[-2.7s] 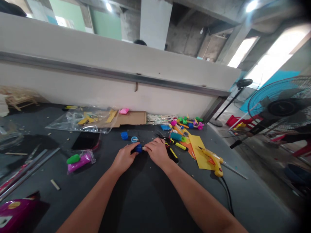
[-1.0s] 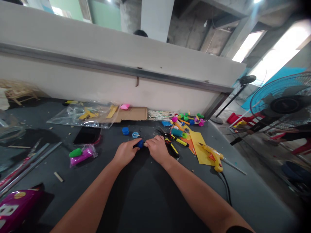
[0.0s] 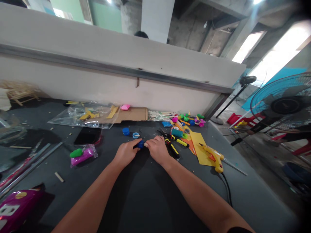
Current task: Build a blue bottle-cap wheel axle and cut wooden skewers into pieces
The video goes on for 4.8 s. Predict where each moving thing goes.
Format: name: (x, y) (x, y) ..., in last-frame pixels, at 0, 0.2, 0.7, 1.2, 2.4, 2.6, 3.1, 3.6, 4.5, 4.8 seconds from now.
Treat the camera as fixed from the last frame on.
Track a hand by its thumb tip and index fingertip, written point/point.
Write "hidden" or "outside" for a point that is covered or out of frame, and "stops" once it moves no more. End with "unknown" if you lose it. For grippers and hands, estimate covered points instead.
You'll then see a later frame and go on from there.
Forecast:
blue bottle cap with wooden stick: (140, 144) (141, 144) (141, 145) (141, 144) (141, 143) (140, 143) (138, 140) (135, 138) (132, 136) (132, 137)
green bottle cap: hidden hidden hidden hidden (151, 145) (150, 145) (148, 145) (149, 143) (156, 152) (159, 155)
left hand: (138, 147)/(143, 139) (138, 147)/(142, 139) (138, 147)/(142, 139) (138, 147)/(142, 139) (141, 148)/(139, 140) (141, 147)/(140, 140) (139, 143)/(136, 139) (137, 141)/(134, 136) (135, 138)/(130, 135) (134, 138)/(130, 135)
right hand: (146, 145)/(147, 146) (146, 145)/(147, 146) (146, 144)/(147, 146) (146, 144)/(146, 146) (145, 145)/(145, 136) (147, 147)/(146, 137) (145, 148)/(145, 138) (147, 145)/(147, 140) (155, 138)/(154, 140) (159, 134)/(158, 139)

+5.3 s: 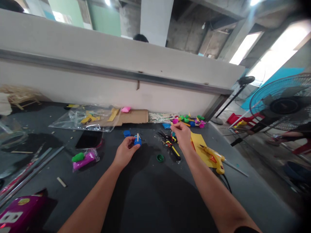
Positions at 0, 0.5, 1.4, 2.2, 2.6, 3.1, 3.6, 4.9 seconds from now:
blue bottle cap with wooden stick: (138, 141) (141, 145) (139, 145) (141, 146) (143, 146) stops
green bottle cap: (160, 158) (160, 158) (158, 152) (152, 146) (156, 146) stops
left hand: (139, 144)/(136, 139) (142, 149)/(139, 143) (140, 149)/(138, 143) (141, 149)/(141, 142) (142, 149)/(143, 141) stops
right hand: (170, 127)/(170, 129) (154, 142)/(151, 140) (154, 158)/(153, 153) (150, 151)/(149, 143) (152, 151)/(151, 142) (153, 151)/(152, 144) stops

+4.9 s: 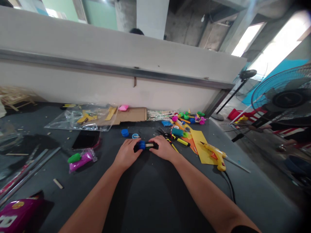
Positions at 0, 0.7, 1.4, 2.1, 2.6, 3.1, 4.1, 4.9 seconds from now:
blue bottle cap with wooden stick: (143, 145) (142, 146) (136, 142) (135, 141) (144, 148) (147, 148) stops
green bottle cap: (155, 146) (157, 144) (147, 144) (158, 136) hidden hidden hidden hidden
left hand: (140, 149)/(142, 139) (141, 150)/(143, 141) (138, 146)/(137, 139) (131, 141)/(138, 139) (140, 145)/(145, 143) (148, 153)/(145, 146) stops
right hand: (151, 150)/(149, 143) (153, 145)/(149, 139) (140, 149)/(141, 139) (156, 138)/(154, 131) (147, 142)/(147, 142) (148, 143)/(150, 145) (148, 146)/(152, 149) (152, 153)/(146, 146)

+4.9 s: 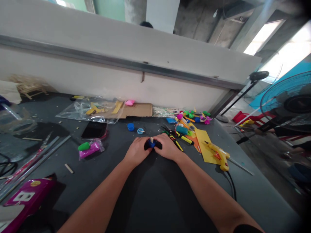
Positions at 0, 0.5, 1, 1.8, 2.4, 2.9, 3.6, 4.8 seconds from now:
blue bottle cap with wooden stick: (152, 144) (150, 142) (147, 141) (148, 141) (147, 141) (147, 141) (144, 141) (144, 139)
blue bottle cap: (131, 127) (131, 127) (131, 127) (131, 127) (131, 127) (131, 127) (131, 127) (162, 139)
left hand: (150, 148)/(151, 140) (147, 146)/(150, 139) (143, 145)/(148, 136) (146, 145)/(149, 137) (145, 145)/(148, 138) (145, 145)/(147, 138) (142, 145)/(146, 136) (142, 143)/(145, 135)
right hand: (156, 148)/(151, 140) (153, 148)/(151, 140) (152, 145)/(151, 137) (154, 137)/(155, 142) (152, 137)/(153, 142) (152, 137)/(153, 142) (162, 128)/(160, 130) (160, 143)/(159, 137)

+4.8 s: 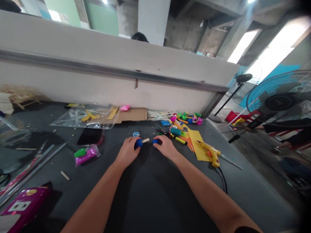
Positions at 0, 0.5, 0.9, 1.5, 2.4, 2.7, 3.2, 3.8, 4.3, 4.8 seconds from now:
blue bottle cap with wooden stick: (139, 142) (132, 140) (131, 139) (131, 140) (131, 140) (133, 140) (136, 141) (142, 144) (139, 146) (139, 146)
blue bottle cap: (157, 141) (155, 141) (153, 143) (149, 144) (150, 147) (151, 143) (156, 143) stops
yellow hot glue gun: (211, 151) (211, 151) (211, 151) (211, 151) (211, 151) (211, 151) (210, 148) (218, 144) (170, 140) (168, 144)
left hand: (137, 147)/(141, 138) (130, 144)/(133, 136) (129, 143)/(135, 133) (147, 147)/(147, 140) (148, 152)/(151, 143) (137, 144)/(137, 133) (138, 144)/(137, 138) (142, 148)/(142, 142) (139, 150)/(140, 143) (139, 150)/(141, 144)
right hand: (155, 145)/(154, 139) (153, 144)/(153, 140) (154, 148)/(152, 140) (161, 147)/(159, 140) (159, 153)/(158, 143) (150, 147)/(148, 140) (208, 151)/(211, 153) (216, 154)/(213, 155) (170, 145)/(166, 147) (164, 149)/(164, 156)

